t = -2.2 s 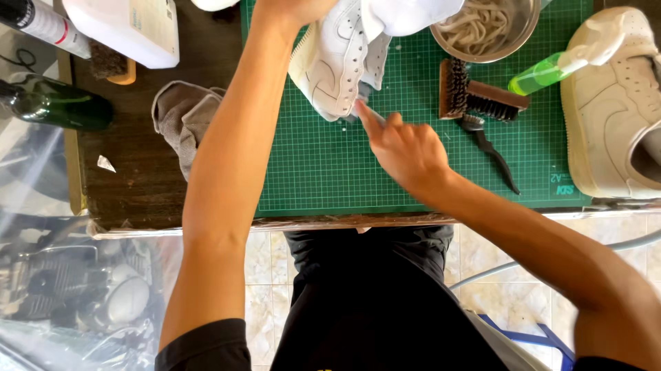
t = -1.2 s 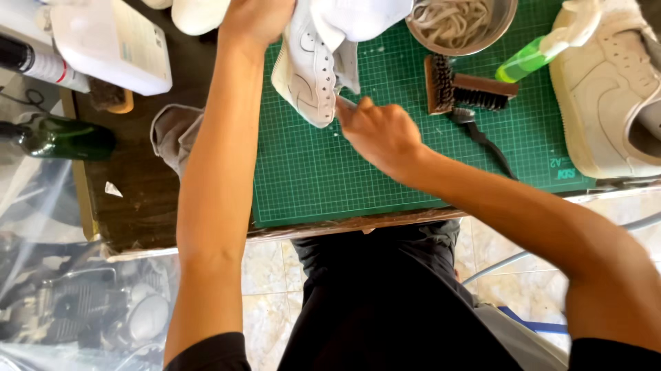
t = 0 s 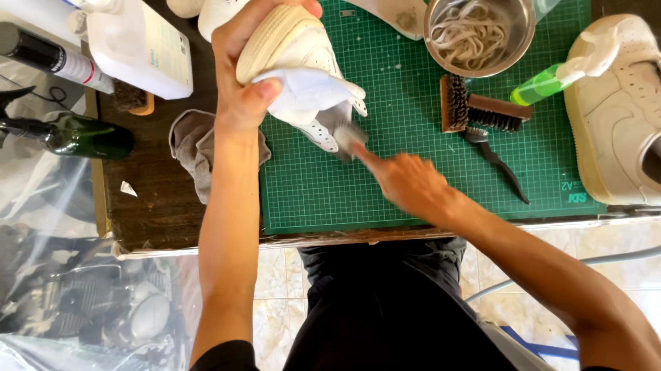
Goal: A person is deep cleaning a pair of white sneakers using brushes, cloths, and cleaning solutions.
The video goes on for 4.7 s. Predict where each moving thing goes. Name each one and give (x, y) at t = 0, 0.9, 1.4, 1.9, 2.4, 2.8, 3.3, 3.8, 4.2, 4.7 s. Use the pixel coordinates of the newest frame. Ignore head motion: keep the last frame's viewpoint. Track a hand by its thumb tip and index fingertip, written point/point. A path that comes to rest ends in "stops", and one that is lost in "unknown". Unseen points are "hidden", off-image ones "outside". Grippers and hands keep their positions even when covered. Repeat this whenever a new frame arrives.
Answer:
white unlaced sneaker: (299, 74) (307, 88) (274, 48) (308, 61) (339, 75) (341, 72) (327, 65) (325, 65) (340, 65) (335, 54)
gray long-handled brush: (362, 150) (384, 139) (385, 132) (381, 146) (372, 121) (372, 161) (371, 156) (381, 142) (372, 130) (356, 130)
left hand: (274, 84)/(312, 13) (292, 121)/(273, 45) (235, 49)/outside (288, 95)/(276, 13) (325, 106)/(311, 28) (335, 108)/(313, 33) (314, 99)/(289, 21) (306, 96)/(283, 19) (323, 97)/(304, 25) (301, 80)/(317, 1)
right hand: (384, 166)/(349, 139) (376, 133)/(365, 107) (376, 127)/(367, 101) (372, 145)/(365, 117) (363, 120)/(352, 108) (361, 144)/(361, 115) (358, 152)/(358, 121) (369, 138)/(363, 110) (367, 125)/(364, 94) (397, 156)/(351, 116)

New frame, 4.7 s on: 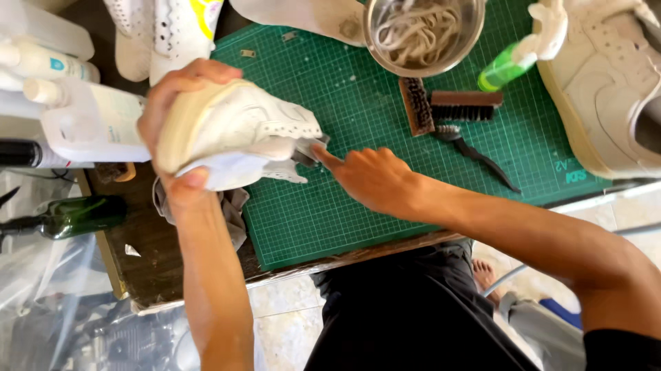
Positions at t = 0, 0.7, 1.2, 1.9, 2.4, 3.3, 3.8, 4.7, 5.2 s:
white unlaced sneaker: (238, 132) (216, 86) (169, 82) (258, 154) (233, 163) (233, 161) (224, 164) (237, 170) (223, 171)
gray long-handled brush: (322, 157) (337, 174) (332, 164) (335, 179) (350, 188) (360, 202) (355, 201) (340, 222) (346, 218)
left hand: (205, 172)/(203, 86) (166, 95)/(155, 26) (98, 86)/(83, 34) (234, 196)/(239, 116) (205, 210)/(204, 132) (211, 205)/(215, 125) (200, 212)/(205, 128) (207, 227)/(210, 150) (202, 224)/(203, 144)
right hand: (370, 173)/(315, 143) (326, 168)/(313, 136) (324, 168)/(313, 132) (341, 174)/(333, 174) (332, 180)/(322, 187) (325, 169)/(344, 193) (321, 176)/(345, 205) (296, 178)/(313, 205) (312, 189)/(309, 204)

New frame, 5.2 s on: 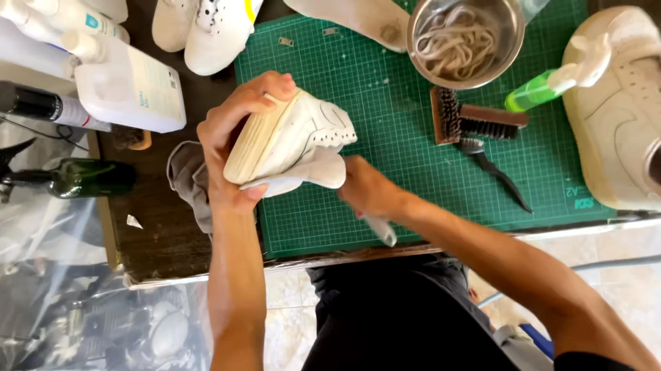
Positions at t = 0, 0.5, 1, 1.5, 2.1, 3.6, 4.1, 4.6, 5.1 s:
white unlaced sneaker: (289, 139) (297, 128) (318, 94) (312, 96) (300, 101) (297, 111) (293, 108) (297, 128) (288, 140)
gray long-handled brush: (368, 212) (367, 200) (369, 156) (366, 153) (371, 168) (367, 154) (364, 179) (351, 161) (347, 189)
left hand: (262, 186)/(274, 110) (271, 173)/(283, 95) (299, 88)/(310, 32) (291, 82)/(284, 27) (280, 109)/(312, 34) (268, 130)/(296, 46) (266, 121)/(292, 38) (258, 166)/(282, 84) (250, 191)/(263, 109)
right hand: (339, 179)/(333, 194) (349, 172)/(338, 175) (361, 150)/(352, 156) (353, 146)/(372, 170) (347, 146)/(370, 176) (365, 158)/(399, 174) (384, 192)/(366, 161) (348, 161)/(325, 151) (342, 193)/(326, 190)

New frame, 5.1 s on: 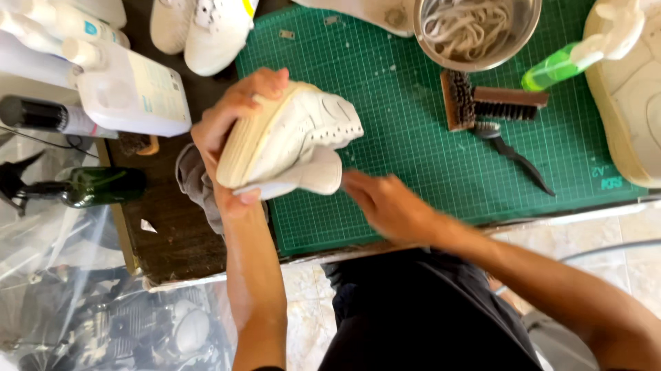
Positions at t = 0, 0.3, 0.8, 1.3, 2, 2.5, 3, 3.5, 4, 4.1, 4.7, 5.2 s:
white unlaced sneaker: (289, 139) (290, 131) (303, 56) (241, 55) (245, 61) (299, 111) (316, 102) (312, 95) (319, 100) stops
gray long-handled brush: (353, 185) (359, 164) (376, 162) (369, 121) (359, 110) (354, 169) (329, 184) (333, 165) (334, 167) (347, 175) (359, 162) (362, 172)
left hand: (254, 195)/(262, 108) (256, 171)/(263, 85) (258, 12)/outside (162, 30)/outside (171, 42)/outside outside (311, 155)/(307, 91) (308, 128)/(304, 72) (309, 124)/(309, 73) (307, 129)/(310, 77) (301, 124)/(310, 78) (306, 122)/(313, 79)
right hand: (348, 190)/(332, 187) (382, 182)/(347, 149) (392, 185)/(372, 153) (373, 137)/(361, 109) (359, 114)/(348, 86) (382, 182)/(356, 169) (354, 198)/(327, 182) (355, 178)/(332, 165) (349, 183)/(328, 168) (367, 190)/(346, 182) (381, 170)/(358, 160) (381, 180)/(361, 170)

